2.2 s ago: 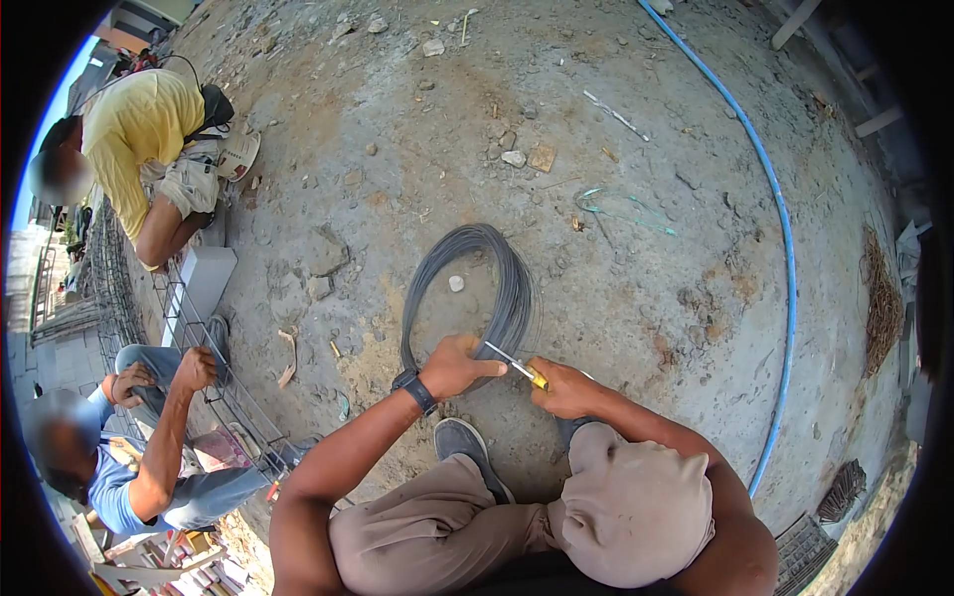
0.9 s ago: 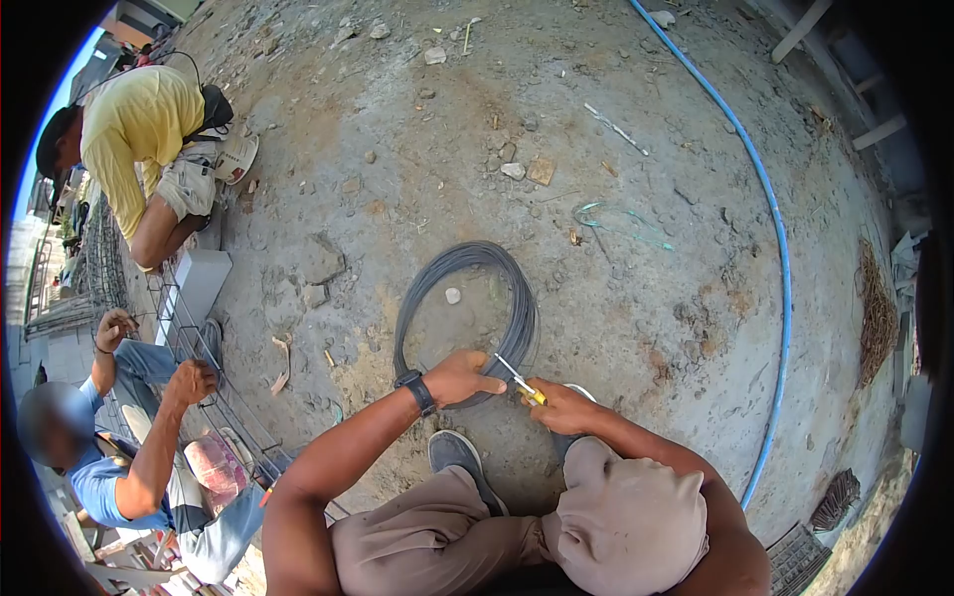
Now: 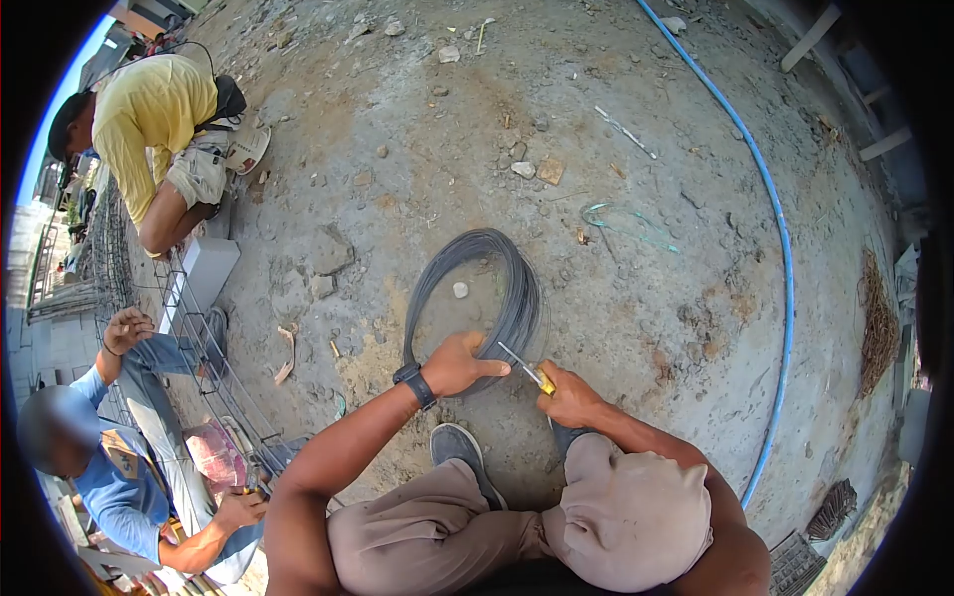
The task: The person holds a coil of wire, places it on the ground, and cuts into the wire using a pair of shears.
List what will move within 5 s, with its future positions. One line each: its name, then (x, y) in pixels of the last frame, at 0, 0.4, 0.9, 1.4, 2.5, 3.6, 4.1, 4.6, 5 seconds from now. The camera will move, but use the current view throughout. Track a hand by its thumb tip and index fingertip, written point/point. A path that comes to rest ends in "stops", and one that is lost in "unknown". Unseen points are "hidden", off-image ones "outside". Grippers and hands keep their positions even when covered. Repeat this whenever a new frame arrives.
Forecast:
left hand: (504, 370)/(493, 359) (506, 365)/(505, 358) (513, 367)/(498, 356) (510, 364)/(501, 360) (508, 368)/(504, 361) (510, 371)/(508, 361) (517, 356)/(488, 367) (508, 365)/(502, 360) (506, 370)/(502, 353)

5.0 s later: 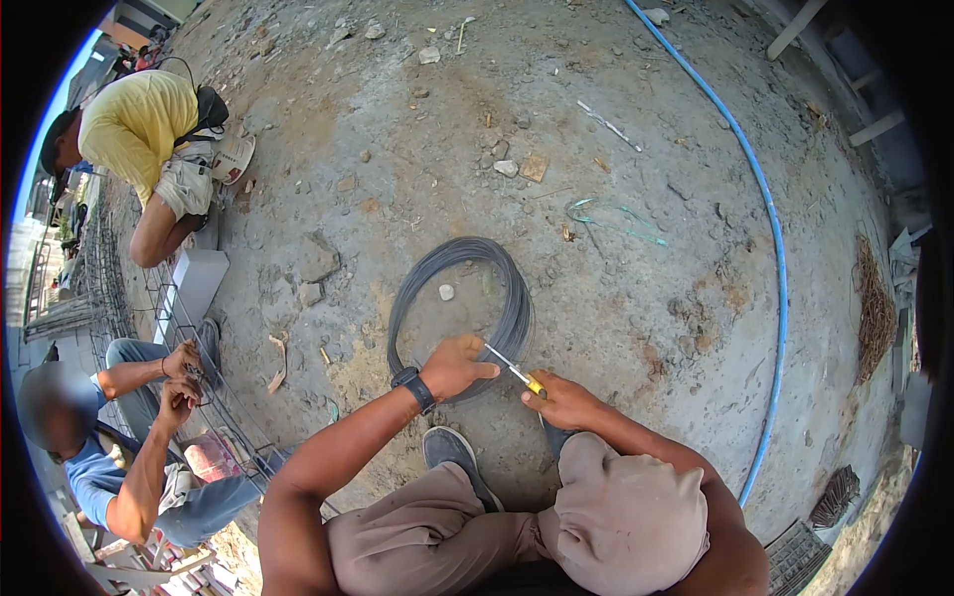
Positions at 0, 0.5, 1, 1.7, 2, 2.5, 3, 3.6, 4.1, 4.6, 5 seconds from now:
right hand: (524, 397)/(532, 386) (523, 404)/(533, 384) (523, 402)/(528, 382) (519, 401)/(528, 382) (524, 401)/(526, 380) (532, 401)/(521, 369) (532, 398)/(524, 377) (527, 403)/(518, 373) (521, 404)/(521, 375) (522, 403)/(524, 376) (519, 397)/(515, 371)

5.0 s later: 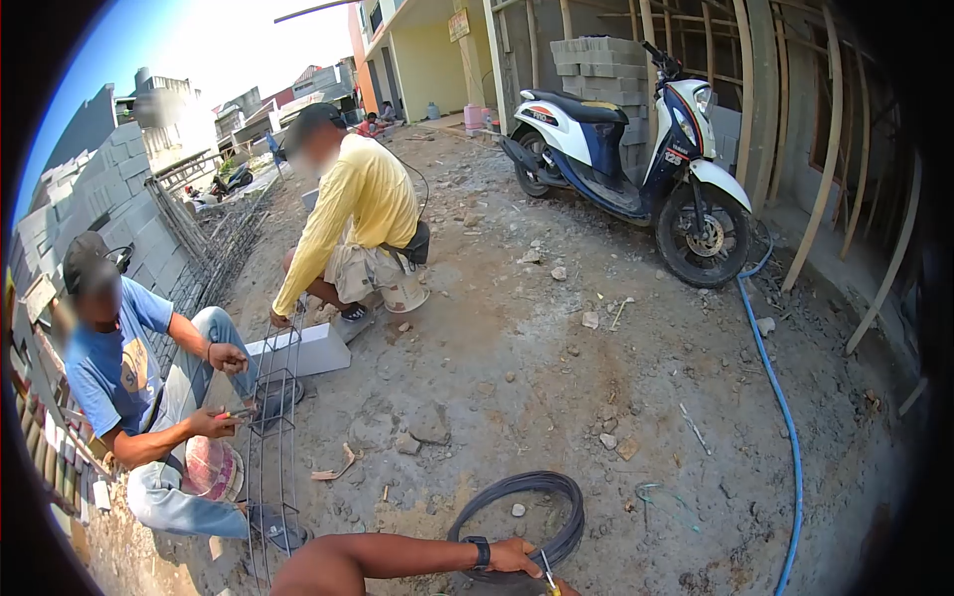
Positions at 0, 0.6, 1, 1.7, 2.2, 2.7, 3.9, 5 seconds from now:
coil of dark gray wire: (517, 527) (515, 527) (515, 526) (521, 522) (535, 519) (540, 523) (533, 525) (519, 527)
yellow-handled shears: (552, 580) (551, 582) (550, 581) (559, 572) (565, 564) (559, 566) (550, 575) (561, 574)
left hand: (538, 575)/(535, 568) (537, 576)/(538, 566) (537, 579)/(533, 560) (549, 574)/(546, 556) (553, 557)/(553, 553) (549, 561)/(551, 559) (538, 564)/(536, 560) (539, 567)/(534, 564)
right hand: outside/(546, 582) (534, 595)/(542, 588) (536, 595)/(543, 583) (544, 590)/(560, 583) (555, 582)/(565, 576) (552, 587)/(552, 578) stops

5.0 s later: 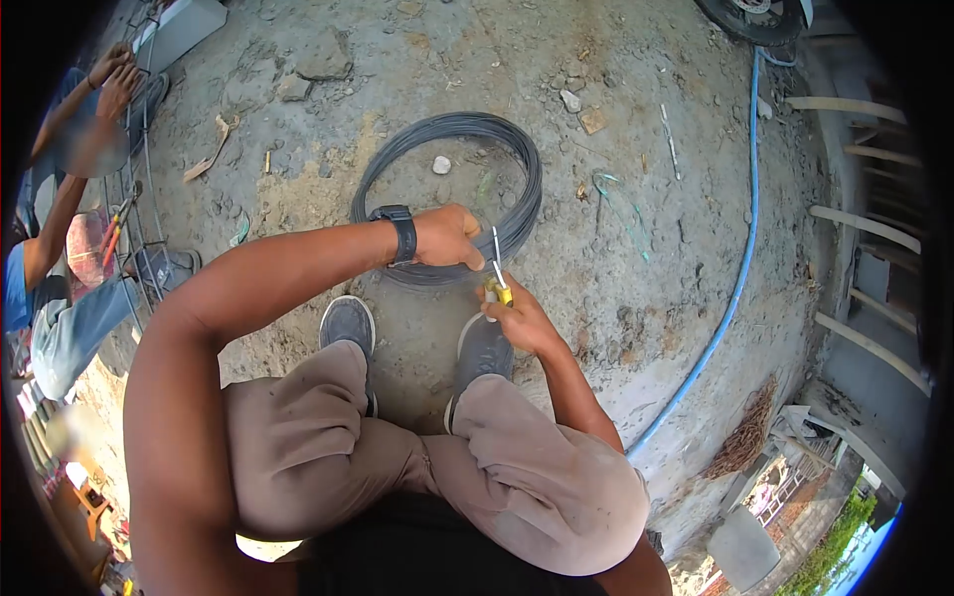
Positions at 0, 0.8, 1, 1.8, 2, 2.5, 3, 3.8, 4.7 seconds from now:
left hand: (474, 265)/(465, 258) (467, 277)/(460, 263) (465, 280)/(458, 266) (465, 280)/(460, 264) (464, 279)/(461, 266) (462, 282)/(451, 267) (465, 281)/(446, 267) (468, 278)/(452, 264) (472, 275)/(460, 257)
right hand: (485, 307)/(483, 290) (479, 312)/(478, 295) (475, 315)/(474, 299) (465, 309)/(476, 298) (468, 311)/(477, 301) (471, 312)/(472, 300) (475, 310)/(484, 297) (476, 315)/(479, 297) (481, 314)/(482, 309)

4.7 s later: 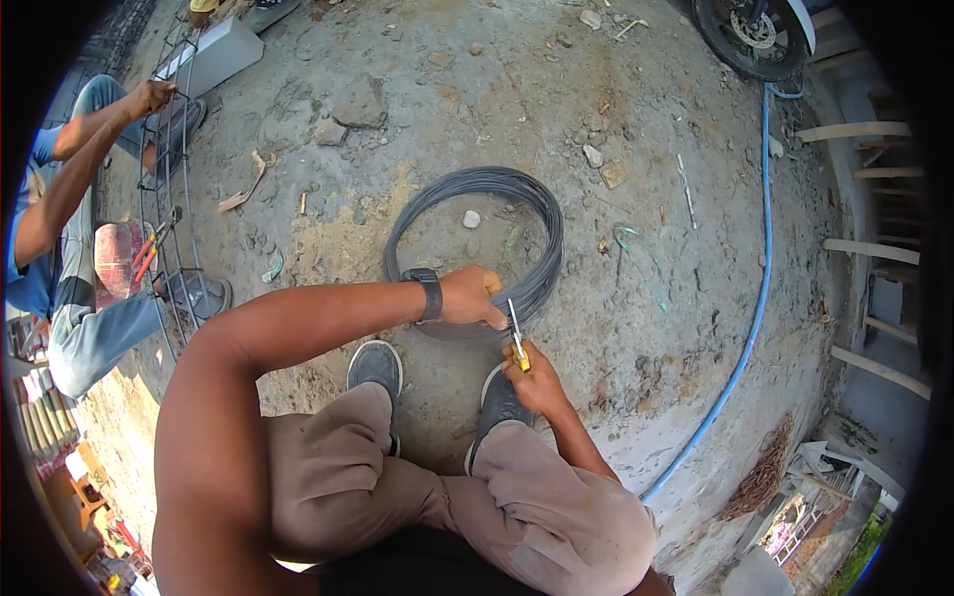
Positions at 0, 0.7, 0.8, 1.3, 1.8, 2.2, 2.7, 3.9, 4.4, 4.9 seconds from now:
left hand: (499, 327)/(489, 310) (498, 327)/(492, 301) (499, 325)/(494, 303) (495, 329)/(492, 300) (488, 326)/(492, 301) (488, 323)/(491, 293) (489, 327)/(490, 292) (506, 317)/(495, 297) (498, 308)/(498, 301) (500, 321)/(488, 321)

